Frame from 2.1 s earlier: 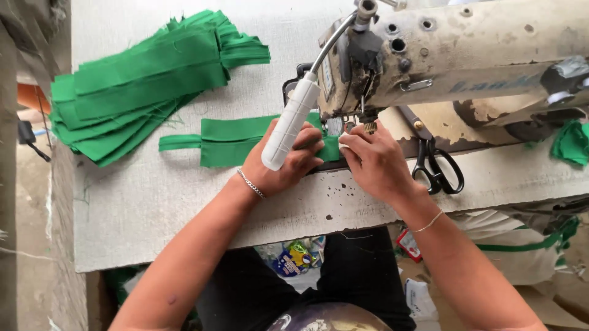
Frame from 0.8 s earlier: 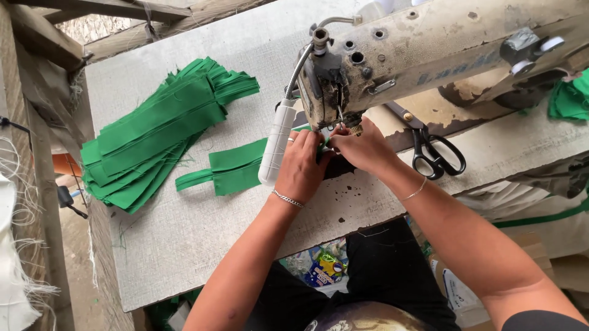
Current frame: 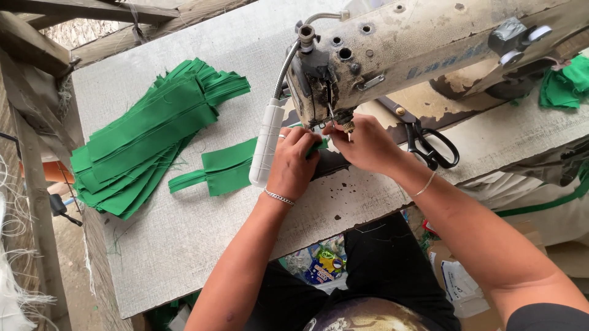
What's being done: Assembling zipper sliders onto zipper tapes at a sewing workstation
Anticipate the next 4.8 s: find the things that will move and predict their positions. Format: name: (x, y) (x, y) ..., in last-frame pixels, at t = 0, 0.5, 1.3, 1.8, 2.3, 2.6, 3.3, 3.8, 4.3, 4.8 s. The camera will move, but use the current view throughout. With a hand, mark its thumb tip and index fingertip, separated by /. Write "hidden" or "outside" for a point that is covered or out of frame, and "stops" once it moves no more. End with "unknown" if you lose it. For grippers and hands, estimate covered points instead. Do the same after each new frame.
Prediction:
green fabric panel with zipper tape: (245, 165) (243, 165) (266, 158) (263, 162) (266, 163) (250, 170) (241, 149) (248, 145) (242, 139) (235, 272)
black-handled scissors: (416, 131) (416, 131) (416, 131) (416, 131) (416, 131) (416, 131) (416, 131) (416, 131) (416, 130) (420, 195)
left hand: (315, 150)/(319, 142) (313, 148)/(316, 143) (321, 149)/(323, 147) (319, 148)/(319, 143) (318, 159)/(319, 158) (320, 175)/(318, 156) (316, 172)/(316, 150) (308, 171)/(309, 148) (310, 154)/(302, 123) (246, 239)/(229, 219)
right hand: (329, 132)/(345, 150) (327, 144)/(322, 145) (331, 148)/(327, 148) (325, 146)/(327, 149) (337, 162)/(328, 156) (338, 167)/(323, 159) (337, 158)/(320, 148) (338, 153)/(321, 147) (416, 152)/(425, 130) (431, 225)/(421, 198)

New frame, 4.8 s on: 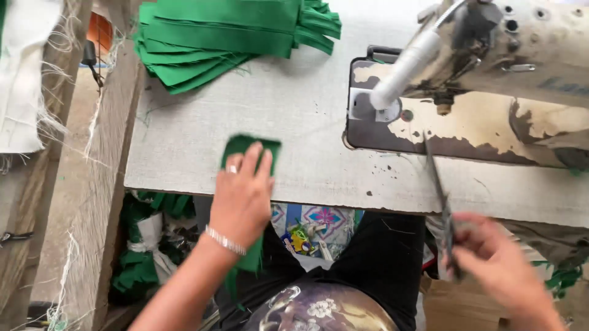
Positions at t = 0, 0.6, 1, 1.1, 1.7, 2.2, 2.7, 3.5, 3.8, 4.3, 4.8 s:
green fabric panel with zipper tape: (250, 193) (243, 201) (251, 201) (252, 201) (268, 208) (269, 209) (267, 194) (302, 196) (266, 141) (261, 155) (262, 146)
black-handled scissors: (445, 211) (352, 213) (308, 233) (308, 233) (298, 234) (304, 239) (382, 207) (454, 160) stops
left hand: (274, 169)/(267, 143) (250, 174)/(248, 153) (243, 146)/(244, 146) (237, 143)/(237, 146) (243, 140)/(243, 150) (244, 141)/(245, 152) (252, 151)/(238, 136) (259, 121)/(266, 127) (234, 109)/(219, 95) (291, 175)/(275, 126) (273, 175)/(287, 123)
right hand: (445, 240)/(446, 214) (337, 250)/(345, 208) (311, 266)/(310, 230) (311, 265)/(309, 230) (318, 258)/(298, 226) (324, 269)/(303, 225) (371, 234)/(378, 198) (308, 225)/(305, 208) (350, 184)/(357, 158) (312, 248)/(314, 203) (298, 225)/(293, 216)

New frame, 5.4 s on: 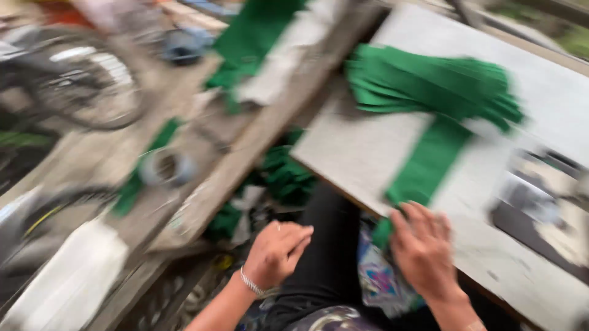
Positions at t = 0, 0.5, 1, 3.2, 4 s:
left hand: (300, 234)/(305, 226) (163, 168)/(171, 169) (164, 162)/(164, 172) (401, 279)/(398, 276) (361, 220)/(359, 221)
right hand: (393, 235)/(389, 216) (399, 223)/(392, 208) (396, 222)/(387, 207) (399, 287)/(393, 289) (401, 272)/(400, 274)

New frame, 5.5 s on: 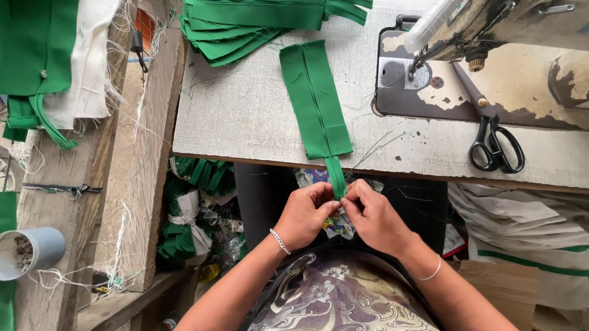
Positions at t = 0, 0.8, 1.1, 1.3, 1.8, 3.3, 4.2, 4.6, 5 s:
green fabric panel with zipper tape: (316, 99) (321, 98) (324, 103) (324, 103) (326, 107) (315, 106) (311, 104) (311, 114) (313, 112)
small metal zipper slider: hidden (369, 197) (377, 193) (378, 192) hidden (321, 202) stops
left hand: (336, 201)/(339, 193) (361, 189)/(360, 186) (368, 189)/(362, 185) (370, 188)/(362, 184) (374, 192)/(366, 188) (323, 204)/(321, 197) (322, 203)/(319, 198) (320, 209)/(320, 203) (316, 207)/(319, 203)
right hand: (345, 198)/(350, 201) (375, 200)/(370, 206) (384, 195)/(379, 201) (384, 195)/(380, 202) (385, 195)/(381, 204) (325, 198)/(330, 206) (329, 199)/(332, 208) (327, 202)/(328, 213) (330, 202)/(328, 212)

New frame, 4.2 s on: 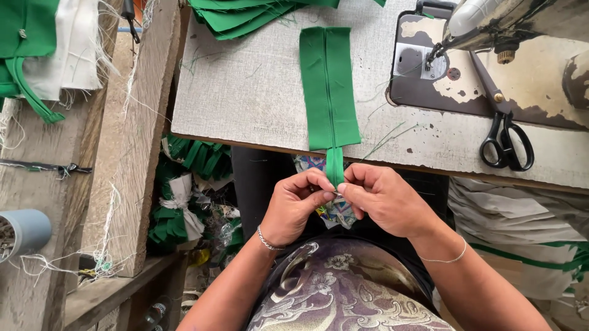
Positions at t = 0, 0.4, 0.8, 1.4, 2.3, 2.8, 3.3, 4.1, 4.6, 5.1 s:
green fabric panel with zipper tape: (329, 89) (330, 99) (332, 98) (331, 97) (332, 103) (332, 106) (345, 74) (382, 63) (404, 67) (454, 79)
small metal zipper slider: (336, 194) (336, 197) (334, 198) (326, 193) (329, 199) (333, 181) hidden hidden hidden hidden
left hand: (334, 194)/(332, 189) (334, 201)/(334, 194) (330, 199)/(334, 194) (327, 196)/(328, 189) (326, 194)/(323, 191) (330, 194)/(325, 188) (390, 158)/(382, 152) (456, 70)/(439, 62) (461, 95)/(439, 85) (471, 166)/(448, 152)
right hand: (343, 190)/(345, 199) (342, 194)/(342, 205) (345, 193)/(343, 203) (336, 193)/(333, 205) (337, 198)/(336, 205) (338, 187)/(336, 199) (391, 153)/(388, 165) (476, 56)/(467, 73) (475, 89)/(468, 102) (465, 142)/(459, 149)

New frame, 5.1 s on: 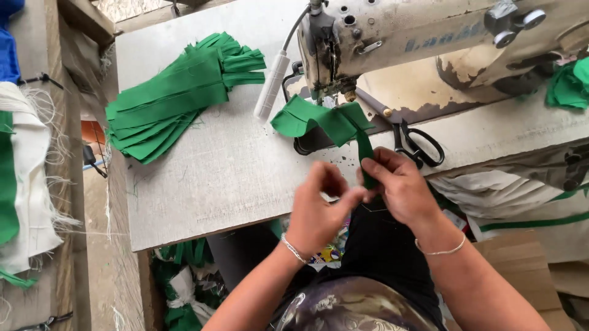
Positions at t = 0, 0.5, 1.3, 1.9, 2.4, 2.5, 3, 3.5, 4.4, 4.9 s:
green fabric panel with zipper tape: (322, 120) (328, 114) (241, 188) (235, 161) stops
small metal zipper slider: hidden hidden (267, 186) hidden hidden hidden (249, 159) (249, 159) (249, 159) (259, 162)
left hand: (360, 186)/(338, 182) (336, 145)/(312, 118) (268, 225)/(245, 190) (256, 130)/(257, 129) (261, 88)/(263, 85) (261, 98)/(270, 91) (256, 86)/(264, 76) (226, 88)/(237, 68) (168, 57)/(164, 61) (286, 196)/(260, 158)
right hand: (362, 162)/(361, 168) (384, 147)/(385, 134) (349, 194)/(350, 185) (327, 136)/(326, 128) (336, 129)/(332, 128) (336, 128)/(332, 127) (338, 128)/(334, 129) (339, 127)/(335, 127) (338, 127)/(334, 127) (324, 141)/(325, 129)

